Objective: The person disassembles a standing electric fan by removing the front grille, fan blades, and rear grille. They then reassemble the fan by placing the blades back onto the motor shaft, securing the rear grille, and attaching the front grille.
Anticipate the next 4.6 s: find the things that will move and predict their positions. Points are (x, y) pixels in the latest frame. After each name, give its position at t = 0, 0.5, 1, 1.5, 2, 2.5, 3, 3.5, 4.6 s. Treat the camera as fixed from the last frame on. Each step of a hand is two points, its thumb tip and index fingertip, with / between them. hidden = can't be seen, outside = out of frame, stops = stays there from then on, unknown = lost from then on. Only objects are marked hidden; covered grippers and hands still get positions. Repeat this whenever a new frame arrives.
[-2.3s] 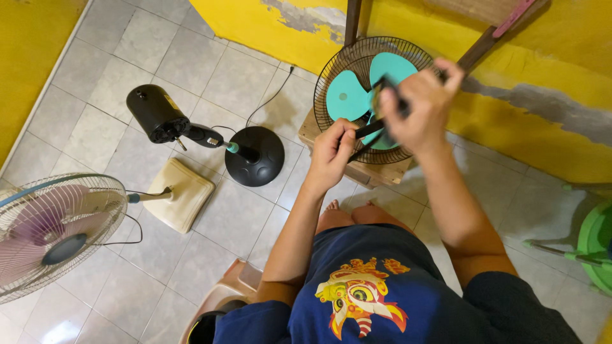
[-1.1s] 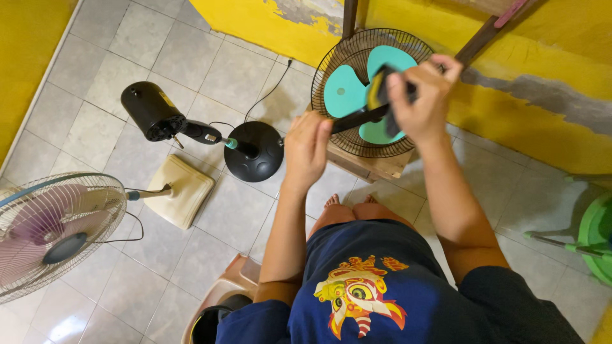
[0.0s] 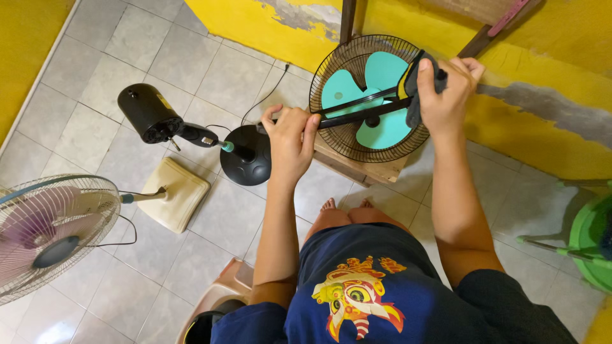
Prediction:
black plastic grille rim ring: (363, 107) (363, 99) (366, 94) (360, 90) (374, 101) (364, 92) (367, 96) (356, 105) (378, 93)
dark gray and yellow cloth: (417, 84) (401, 89) (423, 81) (385, 102) (392, 98) (380, 112) (382, 105) (390, 107) (392, 107)
left hand: (318, 114)/(313, 123) (349, 121)/(341, 122) (340, 119)/(335, 119) (359, 123)/(349, 121) (366, 133)/(359, 122) (365, 135)/(360, 129) (360, 130)/(355, 128) (352, 130)/(347, 129) (366, 136)/(357, 128)
right hand: (420, 59)/(425, 74) (404, 71)/(412, 82) (436, 61)/(437, 63) (385, 91)/(400, 101) (395, 91)/(407, 102) (378, 106)/(398, 113) (382, 95)/(401, 107) (393, 95)/(404, 104) (393, 95)/(406, 105)

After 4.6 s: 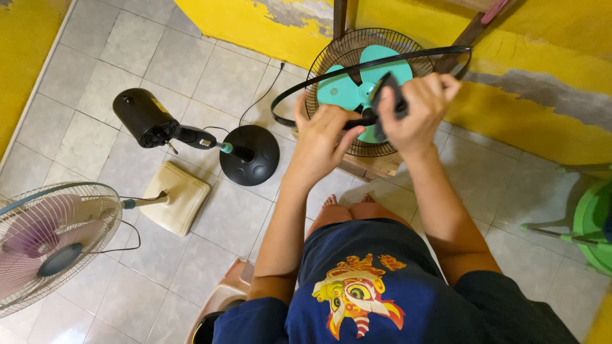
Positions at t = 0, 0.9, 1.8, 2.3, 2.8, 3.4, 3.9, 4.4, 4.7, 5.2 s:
black plastic grille rim ring: (371, 88) (350, 102) (345, 113) (360, 95) (381, 103) (371, 88) (390, 52) (432, 98) (400, 90) (393, 73)
dark gray and yellow cloth: (386, 101) (367, 111) (467, 100) (430, 130) (438, 154) (430, 168) (426, 138) (356, 158) (364, 170) (336, 134)
left hand: (360, 132)/(351, 124) (351, 133)/(345, 132) (362, 150)/(351, 148) (368, 157)/(366, 152) (346, 161)/(333, 145) (318, 155)/(311, 144) (305, 120)/(290, 105) (317, 128)/(307, 113) (312, 130)/(301, 114) (316, 132)/(308, 118)
right hand: (386, 90)/(400, 99) (364, 101)/(383, 110) (511, 92)/(486, 82) (421, 122)/(421, 115) (432, 145)/(440, 142) (428, 157)/(439, 156) (436, 142)/(447, 136) (351, 159)/(352, 144) (356, 168)/(355, 154) (336, 139)/(334, 124)

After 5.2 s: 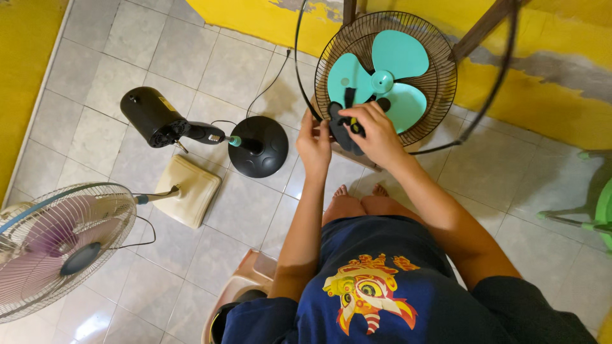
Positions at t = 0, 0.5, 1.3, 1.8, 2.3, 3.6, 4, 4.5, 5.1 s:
black plastic grille rim ring: (405, 57) (376, 77) (386, 113) (396, 113) (393, 127) (340, 96) (373, 93) (386, 63) (393, 72)
dark gray and yellow cloth: (346, 124) (319, 113) (364, 73) (392, 59) (428, 57) (416, 190) (422, 157) (437, 95) (428, 147)
left hand: (326, 122)/(317, 108) (323, 126)/(315, 105) (341, 106)/(334, 98) (336, 116)/(325, 103) (322, 120)/(316, 114) (279, 123)/(290, 123) (305, 122)/(302, 119) (322, 96)/(321, 94) (334, 107)/(329, 111)
right hand: (347, 130)/(345, 114) (339, 130)/(323, 118) (370, 75)/(369, 64) (399, 68)/(401, 54) (427, 60)/(429, 48) (414, 159)/(415, 169) (422, 143)/(432, 141) (441, 81)/(452, 81) (429, 121)/(436, 133)

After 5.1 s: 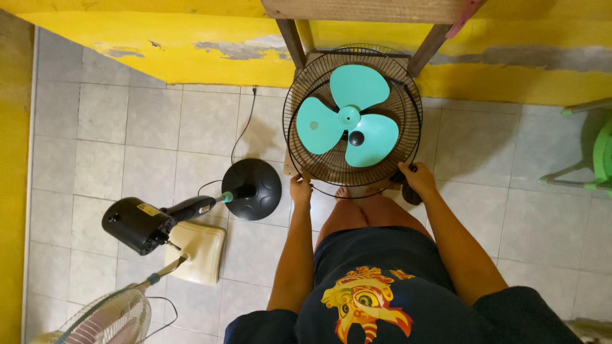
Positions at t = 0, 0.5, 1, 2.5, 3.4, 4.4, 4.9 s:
black plastic grille rim ring: (352, 124) (355, 124) (355, 129) (355, 129) (355, 129) (355, 129) (313, 145)
dark gray and yellow cloth: (407, 186) (406, 192) (395, 190) outside hidden hidden hidden
left hand: (307, 172)/(304, 174) (298, 172)/(301, 164) (325, 174)/(327, 168) outside outside (310, 243)/(315, 234) (288, 200)/(278, 198)
right hand: (401, 163)/(411, 169) (403, 171)/(409, 164) (403, 167)/(393, 169) outside outside (313, 237)/(314, 237) (347, 167)/(355, 153)

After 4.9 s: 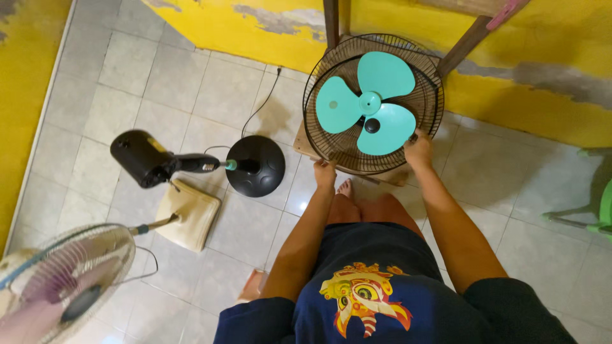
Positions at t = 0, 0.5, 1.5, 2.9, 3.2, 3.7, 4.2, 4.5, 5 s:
teal three-blade fan propeller: (369, 103) (369, 103) (374, 92) (355, 107) (340, 113) (331, 119) (322, 119) (320, 121) (312, 116)
black round blade cap: (372, 125) (370, 119) (340, 138) (354, 130) (346, 132) (337, 139) (330, 140) (327, 141) (319, 137)
left hand: (337, 157)/(324, 156) (357, 138)/(352, 134) (338, 131)/(344, 132) (352, 119)/(356, 128) (347, 125)/(346, 134) (337, 132)/(335, 143) (328, 131)/(327, 142) (325, 132)/(325, 142) (317, 127)/(317, 137)
right hand: (404, 137)/(416, 125) (367, 134)/(377, 114) (408, 108)/(412, 104) (395, 124)/(394, 121) (409, 129)/(418, 132) (416, 148)/(422, 146) (419, 152)/(428, 147) (424, 149)/(432, 145) (441, 149)/(453, 141)

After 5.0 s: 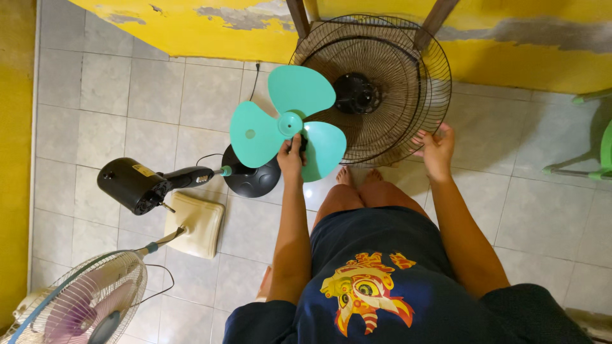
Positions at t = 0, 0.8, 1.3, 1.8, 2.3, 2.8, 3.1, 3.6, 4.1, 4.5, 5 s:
teal three-blade fan propeller: (289, 124) (270, 115) (339, 102) (346, 97) (344, 91) stops
black round blade cap: (299, 145) (278, 136) (342, 123) (352, 135) stops
black wire rear fan grille: (365, 97) (384, 102) (373, 100) (372, 96) (352, 102) (273, 142) (218, 186) (188, 199) (180, 195) (179, 199) (185, 185)
left hand: (297, 135)/(298, 145) (277, 127)/(277, 137) (343, 105)/(343, 112) (352, 120)/(345, 105) (277, 152)/(307, 136) (235, 227)/(240, 211) (180, 285)/(183, 263) (123, 295)/(129, 278) (114, 278)/(123, 261) (111, 267)/(106, 257) (130, 268)/(121, 262)
right hand: (427, 134)/(438, 124) (458, 148)/(465, 136) (447, 147)/(455, 136) (446, 148)/(455, 135) (432, 140)/(437, 124) (348, 151)/(348, 132) (289, 162)/(289, 142) (232, 170)/(234, 153) (172, 219)/(157, 205) (162, 171)/(157, 157) (194, 144)/(194, 141)

